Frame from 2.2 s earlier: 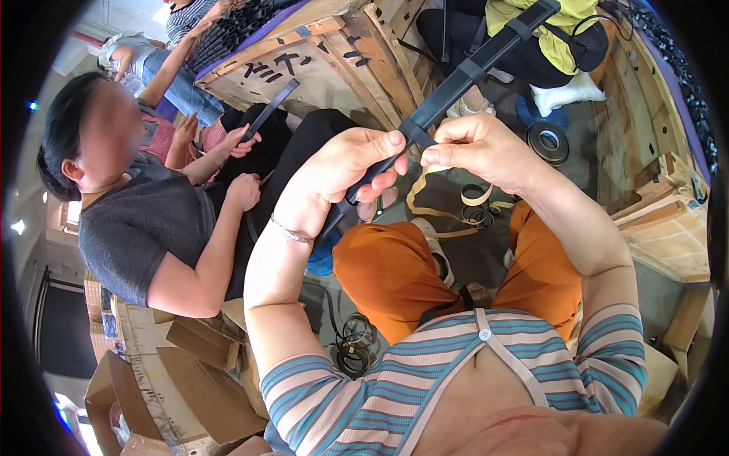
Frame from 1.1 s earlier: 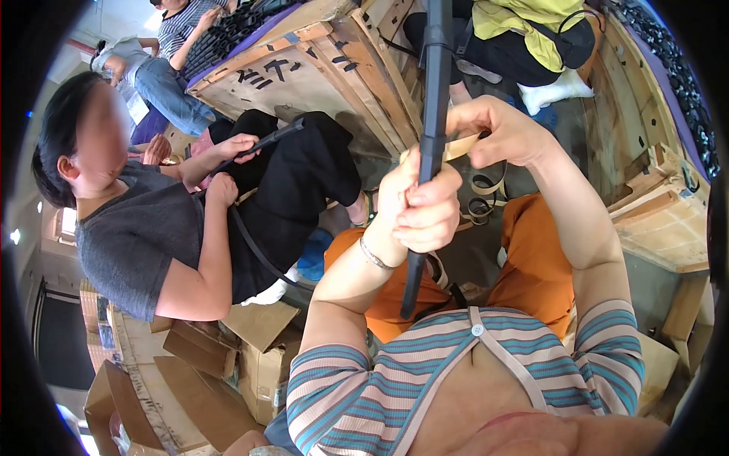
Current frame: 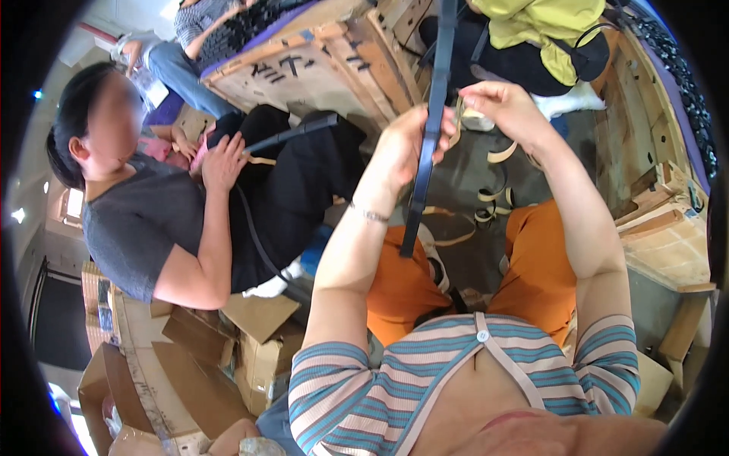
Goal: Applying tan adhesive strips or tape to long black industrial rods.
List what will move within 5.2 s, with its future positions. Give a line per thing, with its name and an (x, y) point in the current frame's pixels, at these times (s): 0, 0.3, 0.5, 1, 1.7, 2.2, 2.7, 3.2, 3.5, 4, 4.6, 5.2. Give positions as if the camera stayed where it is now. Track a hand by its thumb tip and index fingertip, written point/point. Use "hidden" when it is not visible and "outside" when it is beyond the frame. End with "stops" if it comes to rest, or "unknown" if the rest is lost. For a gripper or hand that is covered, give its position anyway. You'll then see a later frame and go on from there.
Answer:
long black rod: (436, 108) (406, 110) (391, 120) (369, 113) (343, 81) (357, 46) (389, 65) (410, 77) (397, 65) (392, 65) (430, 70) (452, 75)
black adhesive strip with tan backing: (461, 108) (446, 149) (435, 198) (425, 231) (435, 221) (432, 205) (446, 187) (453, 183) (456, 181) (436, 198) (465, 111) (483, 116)
left hand: (423, 106)/(450, 114) (394, 99)/(419, 94) (369, 93)/(393, 83) (349, 95)/(374, 90) (325, 65)/(350, 54) (349, 29)/(363, 40) (354, 21)/(373, 31) (366, 25)/(397, 29) (357, 37)/(396, 32) (402, 57)/(411, 67) (433, 90)/(445, 107) (448, 110)/(457, 129)
right hand: (467, 99)/(461, 96) (449, 134)/(446, 138) (436, 186)/(439, 185) (420, 220)/(431, 221) (433, 211)/(434, 206) (434, 188)/(439, 189) (437, 169)/(456, 166) (441, 159)/(454, 168) (447, 159)/(453, 163) (450, 168)/(465, 164) (450, 76)/(444, 69) (468, 84)/(449, 81)

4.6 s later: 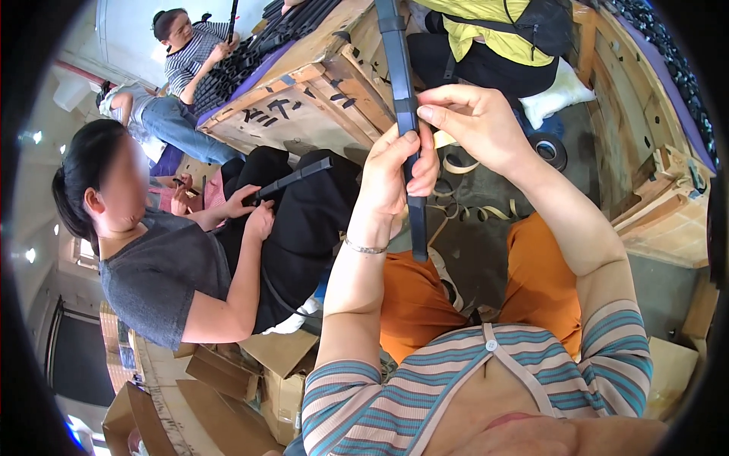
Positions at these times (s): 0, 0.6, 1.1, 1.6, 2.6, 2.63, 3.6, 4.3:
long black rod: (404, 108) (426, 110) (434, 128) (350, 104) (325, 108) (324, 111) (330, 129) (355, 81)
black adhesive strip with tan backing: (447, 142) (464, 146) (466, 134) (426, 163) (422, 342) (419, 344) (387, 197) (429, 173)
left hand: (410, 129)/(425, 143) (426, 149)/(438, 166) (434, 137)/(450, 148) (361, 115)/(373, 121) (341, 117)/(355, 124) (340, 118)/(354, 125) (316, 120)/(341, 121) (360, 92)/(394, 75)
right hand: (425, 110)/(420, 102) (443, 117)/(426, 115) (455, 105)/(446, 113) (444, 144)/(441, 147) (512, 397)/(485, 413) (509, 399)/(481, 416) (407, 183)/(408, 179) (430, 173)/(430, 180)

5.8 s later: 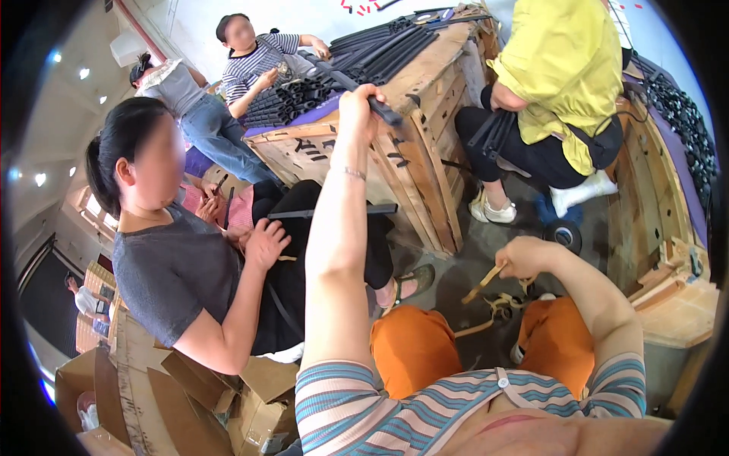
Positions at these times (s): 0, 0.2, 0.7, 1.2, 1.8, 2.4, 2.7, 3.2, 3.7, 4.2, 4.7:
long black rod: (355, 90) (351, 75) (330, 68) hidden hidden hidden hidden hidden hidden hidden hidden
black adhesive strip with tan backing: (490, 277) (499, 274) (481, 270) (534, 193) (504, 200) (549, 217) (540, 191) (524, 170) (524, 220) (505, 165) (484, 210)
left hand: (375, 89)/(375, 91) (368, 72)/(370, 73) (340, 75)/(339, 84) (504, 190)/(511, 193) (465, 180)/(464, 183) (541, 235)/(543, 206) (530, 209)/(539, 228) (506, 190)/(518, 224) (506, 249)/(490, 277) (495, 211)/(495, 255) (471, 181)/(488, 191)
right hand: (504, 277)/(504, 268) (511, 274)/(511, 263) (496, 271)/(496, 261) (549, 155)/(526, 182) (531, 220)/(519, 231) (563, 159)/(548, 174) (569, 173)/(550, 177) (553, 178)/(553, 168) (562, 166)/(564, 196) (524, 202)/(518, 205) (498, 229)/(494, 235)

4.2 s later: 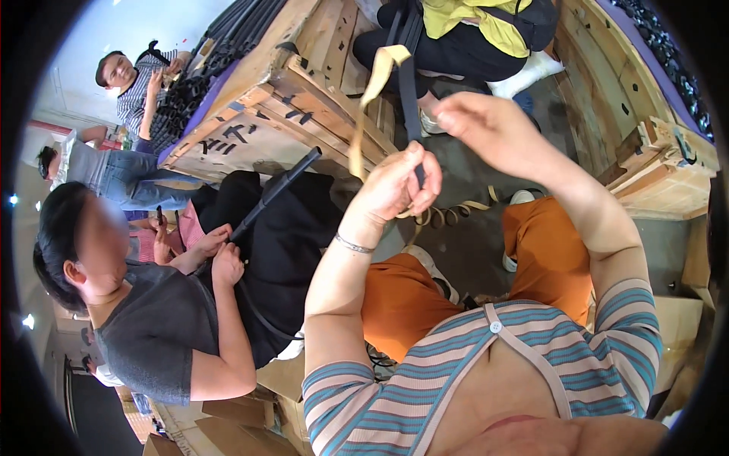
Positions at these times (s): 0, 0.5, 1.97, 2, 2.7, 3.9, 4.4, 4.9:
long black rod: hidden hidden (248, 3) (249, 3) (228, 138) (349, 153) (383, 164) (381, 159)
black adhesive strip with tan backing: (404, 80) (397, 143) (448, 145) (448, 146) (438, 138) (424, 113) (449, 139) (423, 123)
left hand: (411, 139)/(432, 188) (368, 115)/(396, 118) (241, 7)/(242, 18) (239, 4)/(248, 14) (277, 158)/(285, 170) (349, 166)/(365, 164) (384, 175)/(390, 187) (402, 164)/(403, 158)
right hand: (443, 116)/(440, 120) (422, 160)/(420, 168) (452, 130)/(455, 144) (452, 131)/(456, 145) (435, 82)/(427, 104) (449, 113)/(446, 131) (441, 121)/(446, 143) (443, 132)/(429, 125)

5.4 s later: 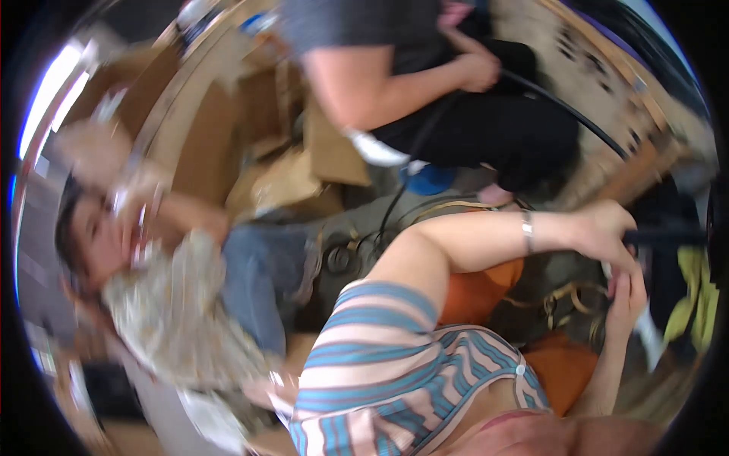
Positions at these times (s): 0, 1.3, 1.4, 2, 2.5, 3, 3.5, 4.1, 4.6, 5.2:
long black rod: (629, 237) (612, 220) (611, 224) (621, 223) (620, 228) (619, 228) (619, 233) (612, 237) (610, 199) (616, 205)
black adhesive strip with tan backing: (604, 291) (609, 271) (610, 273) (632, 275) (630, 278) (627, 276) (621, 274) (623, 274) (645, 227) (646, 233)
left hand: (628, 271)/(624, 253) (613, 248)/(609, 241) (617, 252)/(612, 240) (625, 226)/(610, 234) (621, 233)/(604, 238) (620, 233)/(602, 237) (618, 241)/(607, 238) (618, 251)/(607, 241) (615, 210)/(613, 209) (620, 204)/(611, 216)
right hand: (623, 269)/(622, 250) (616, 253)/(618, 254) (623, 255)/(624, 257) (651, 252)/(646, 256) (649, 249)/(644, 255) (646, 249)/(641, 255) (648, 249)/(642, 255) (649, 252)/(646, 263) (645, 243)/(639, 243) (645, 246)/(641, 258)

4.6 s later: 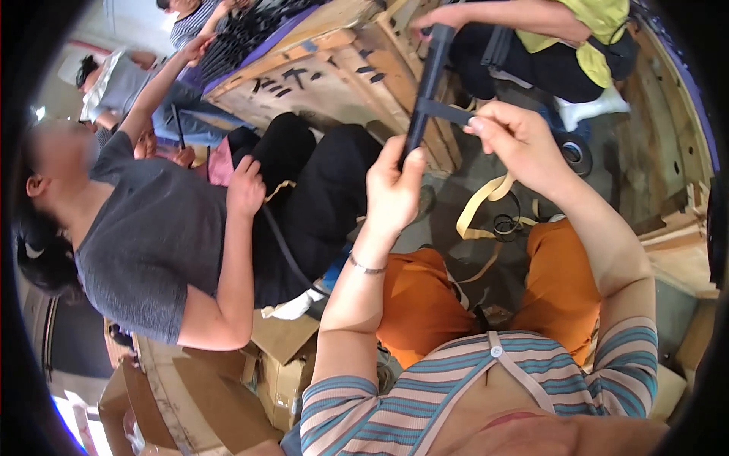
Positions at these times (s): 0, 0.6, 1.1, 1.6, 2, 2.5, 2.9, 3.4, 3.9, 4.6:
black adhesive strip with tan backing: (458, 116) (463, 119) (465, 128) (463, 132) (459, 128) (457, 130) (452, 144) (427, 142) (420, 154) (391, 103)
left hand: (421, 150)/(422, 149) (414, 145)/(426, 157) (406, 142)/(420, 162) (400, 142)/(418, 156) (383, 134)/(412, 155) (377, 133)/(408, 168) (383, 133)/(403, 184) (393, 135)/(406, 186) (385, 129)/(401, 181) (373, 116)/(410, 182)
right hand: (475, 126)/(473, 131) (478, 129)/(490, 138) (479, 138)/(493, 146) (482, 146)/(497, 153) (485, 145)/(500, 152) (482, 141)/(500, 149) (471, 156)/(492, 158) (426, 149)/(429, 145) (417, 133)/(418, 138) (406, 138)/(395, 125)

